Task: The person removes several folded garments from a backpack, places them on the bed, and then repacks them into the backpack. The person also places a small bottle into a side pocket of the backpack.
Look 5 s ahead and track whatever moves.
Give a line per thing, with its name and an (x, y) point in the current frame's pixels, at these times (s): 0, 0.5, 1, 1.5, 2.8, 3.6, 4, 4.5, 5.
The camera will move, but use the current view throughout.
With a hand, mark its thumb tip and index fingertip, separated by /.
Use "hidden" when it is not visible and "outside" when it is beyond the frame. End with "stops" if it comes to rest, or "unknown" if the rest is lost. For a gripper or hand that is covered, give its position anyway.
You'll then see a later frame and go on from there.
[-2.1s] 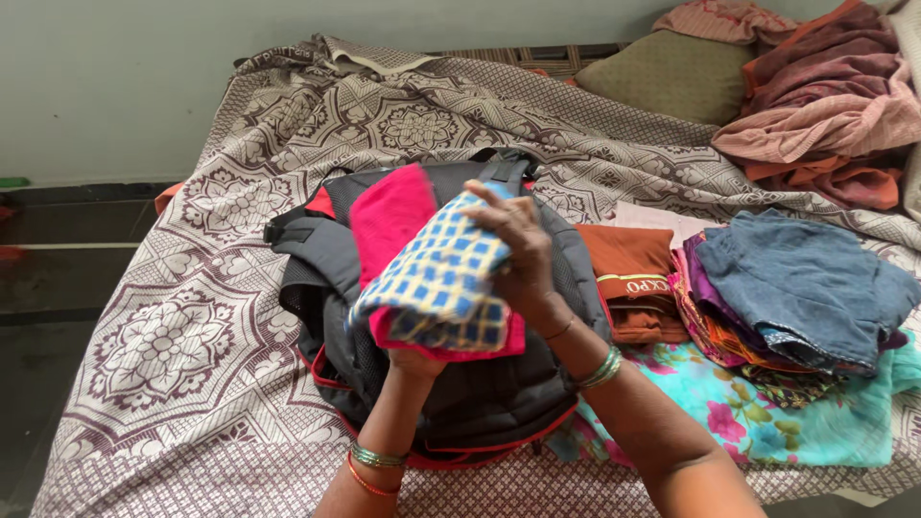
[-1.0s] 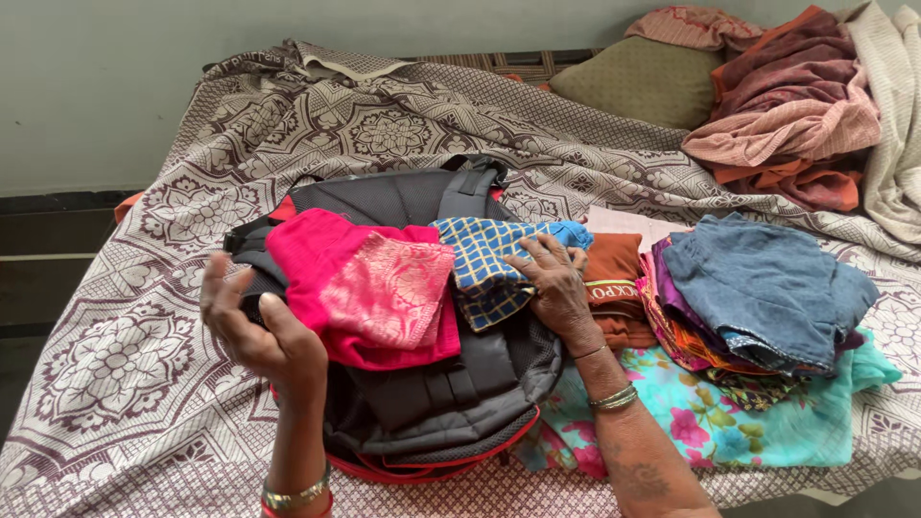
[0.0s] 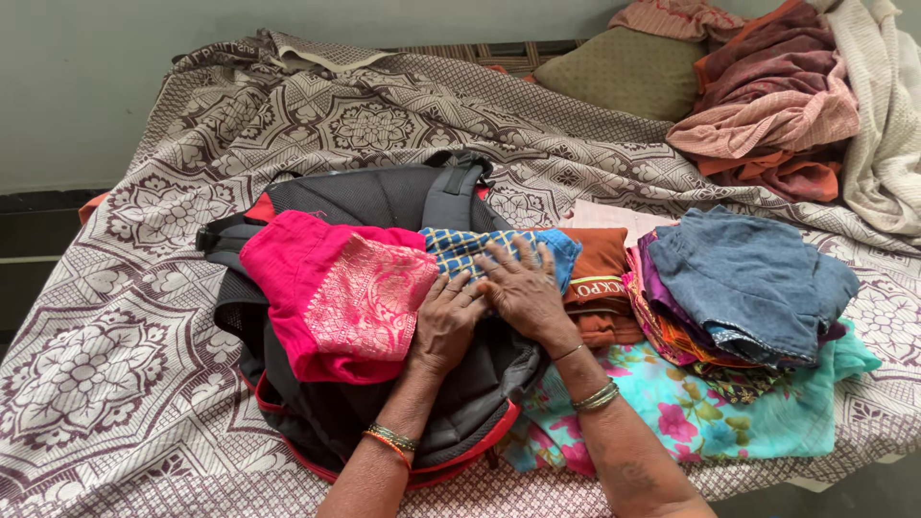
blue and cream checked blouse: (486, 252) (483, 263) (471, 268) (489, 258) (480, 268) (499, 264) (501, 254) (504, 253) (512, 260)
left hand: (478, 306)/(489, 287) (461, 294)/(458, 268) (418, 267)/(400, 254) (420, 259)/(403, 245) (449, 278)/(453, 259) (458, 275)/(473, 299) (474, 289)/(467, 288) (487, 328)/(473, 284) (474, 311)/(477, 306)
right hand: (476, 286)/(478, 255) (522, 256)/(533, 228) (512, 301)/(519, 232) (562, 245)/(562, 234) (526, 274)/(509, 262) (564, 236)/(570, 233) (562, 235)/(568, 232) (561, 236)/(567, 234) (538, 267)/(551, 236)

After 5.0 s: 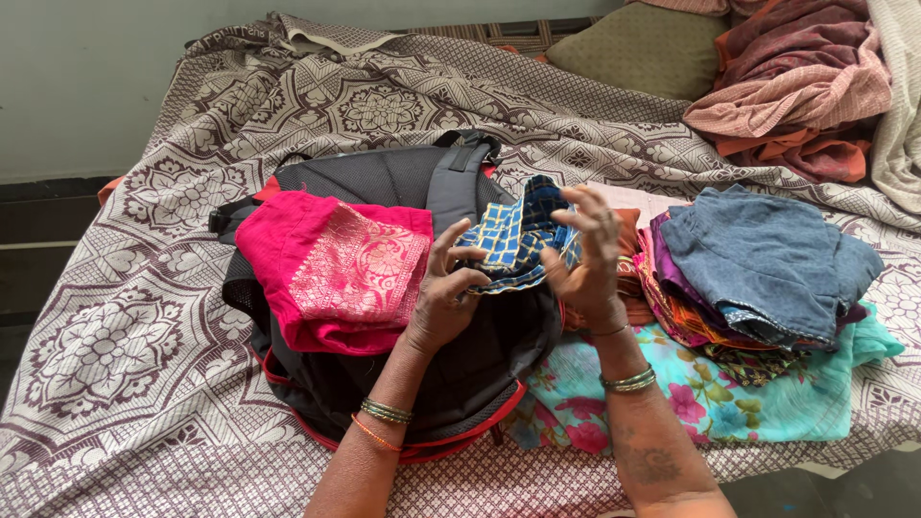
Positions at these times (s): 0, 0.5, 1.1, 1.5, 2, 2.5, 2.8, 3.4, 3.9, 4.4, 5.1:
blue and cream checked blouse: (518, 239) (508, 239) (514, 236) (522, 236) (518, 236) (541, 239) (549, 247) (530, 263) (518, 268) (527, 263) (519, 236)
left hand: (480, 291)/(482, 286) (484, 289)/(477, 279) (487, 284)/(464, 255) (488, 275)/(460, 263) (494, 284)/(486, 271) (467, 261)/(462, 236) (493, 284)/(484, 237) (435, 253)/(441, 244) (425, 248)/(424, 240) (463, 266)/(468, 260) (394, 234)/(412, 243)
right hand: (544, 246)/(558, 214) (505, 266)/(503, 252) (507, 269)/(493, 255) (521, 269)/(518, 250) (511, 284)/(513, 261) (573, 245)/(571, 237) (579, 257)/(589, 257) (564, 315)/(556, 308) (568, 322)/(553, 312) (554, 307)/(559, 296) (610, 237)/(618, 233)

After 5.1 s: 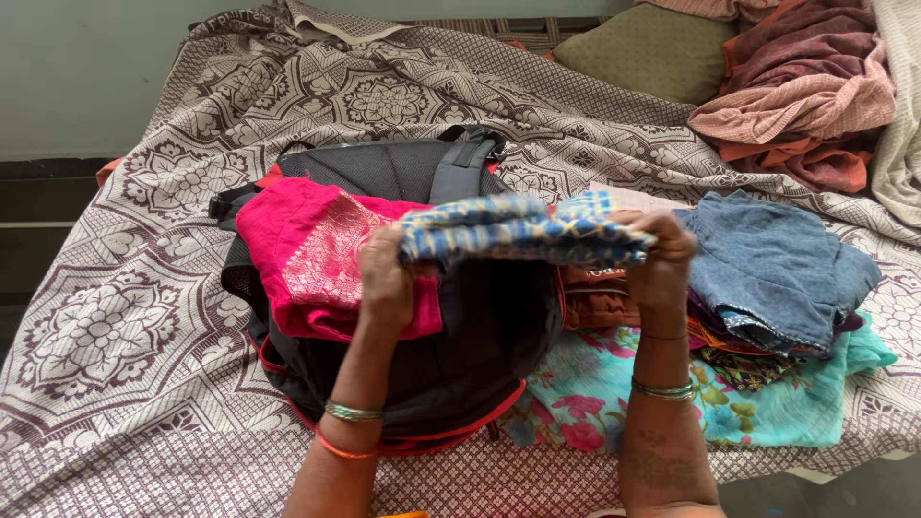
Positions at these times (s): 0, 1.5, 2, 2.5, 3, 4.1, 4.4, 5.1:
blue and cream checked blouse: (521, 233) (465, 233) (450, 233) (461, 236) (454, 237) (494, 214) (505, 210) (507, 230)
left hand: (396, 227)/(413, 236) (381, 242)/(371, 223) (358, 253)/(346, 237) (364, 239)/(356, 218) (360, 251)/(332, 220) (543, 219)/(562, 185) (523, 256)/(543, 232) (482, 287)/(490, 256)
right hand: (612, 237)/(620, 233) (563, 274)/(558, 266) (566, 274)/(554, 267) (542, 278)/(545, 261) (530, 290)/(535, 280) (524, 292)/(527, 270) (525, 295)/(524, 271) (554, 256)/(572, 225)

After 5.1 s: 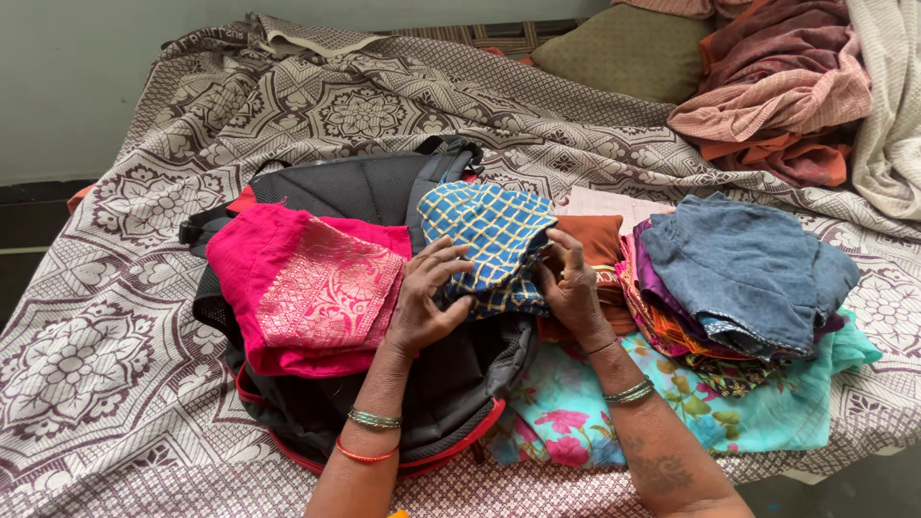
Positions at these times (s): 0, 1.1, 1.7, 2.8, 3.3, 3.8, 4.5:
blue and cream checked blouse: (486, 242) (498, 240) (487, 235) (487, 250) (509, 245) (548, 225) (869, 217)
left hand: (462, 301)/(469, 269) (512, 306)/(507, 288) (508, 301)/(504, 292) (461, 232)/(411, 199) (486, 237)/(463, 196) (478, 247)/(535, 237) (501, 255)/(521, 254)
right hand: (536, 264)/(552, 234) (569, 231)/(562, 210) (504, 266)/(505, 232) (509, 260)/(519, 226) (523, 257)/(546, 208) (571, 244)/(550, 239) (790, 254)/(800, 239)

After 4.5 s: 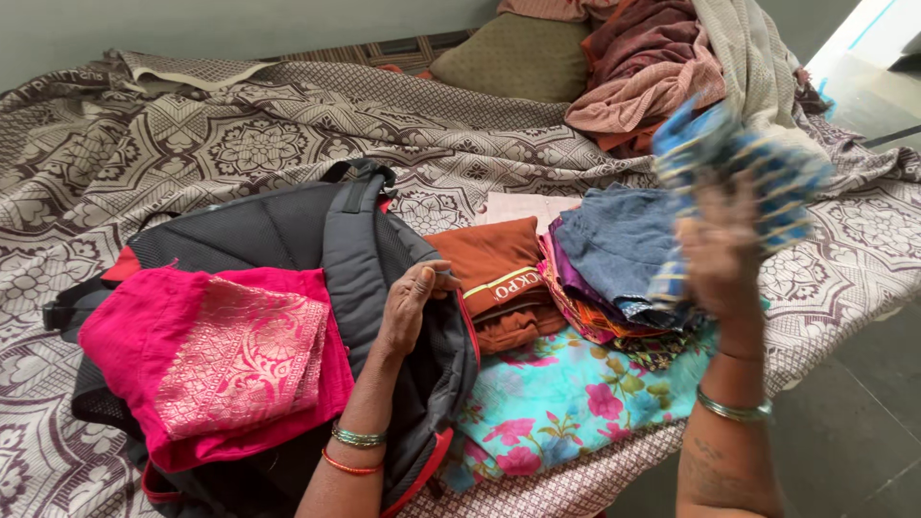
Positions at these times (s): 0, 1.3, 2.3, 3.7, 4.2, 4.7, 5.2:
blue and cream checked blouse: (734, 187) (651, 248) stops
pink blouse with gold brocade: (216, 363) (219, 355) (220, 349) (247, 345) (177, 362) (164, 365) (139, 367)
left hand: (425, 271)/(447, 266) (127, 335)/(99, 334) (327, 333)/(306, 278) (256, 325)/(196, 258) (115, 366)/(89, 322) (80, 354)/(75, 325) (25, 387)/(30, 369)
right hand: (680, 228)/(686, 214) (340, 330)/(328, 296) (367, 315)/(354, 291) (356, 332)/(344, 314) (346, 394)/(318, 357) (346, 380)/(325, 343) (330, 403)/(306, 398)

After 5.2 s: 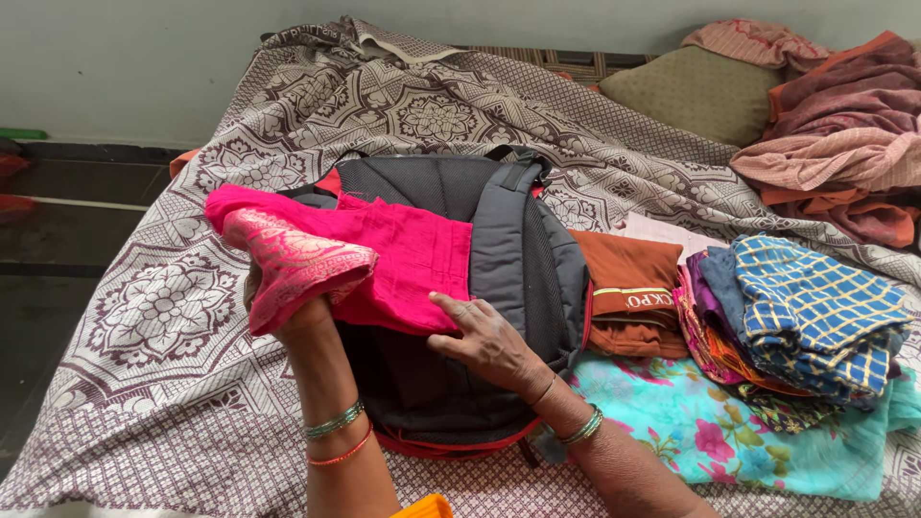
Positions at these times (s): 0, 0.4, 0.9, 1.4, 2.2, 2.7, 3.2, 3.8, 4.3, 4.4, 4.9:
pink blouse with gold brocade: (345, 259) (351, 257) (458, 260) (500, 248) (438, 297) (489, 273) (490, 275) (491, 281) (491, 285) (488, 286) (486, 290)
left hand: (246, 253)/(254, 240) (260, 253)/(274, 236) (304, 239)/(311, 218) (380, 248)/(366, 221) (347, 269)/(343, 237) (497, 266)/(504, 242) (510, 314)/(533, 268) (510, 295)/(503, 270) (512, 311)/(510, 263) (508, 306)/(504, 262) (450, 271)/(442, 239)
right hand: (448, 348)/(433, 337) (467, 310)/(459, 290) (618, 232)/(617, 235) (666, 261)/(652, 262) (448, 359)/(440, 313) (466, 395)/(473, 359) (463, 395)/(468, 359) (460, 397)/(479, 377) (477, 300)/(491, 252) (484, 295)/(500, 256) (489, 306)/(507, 265)

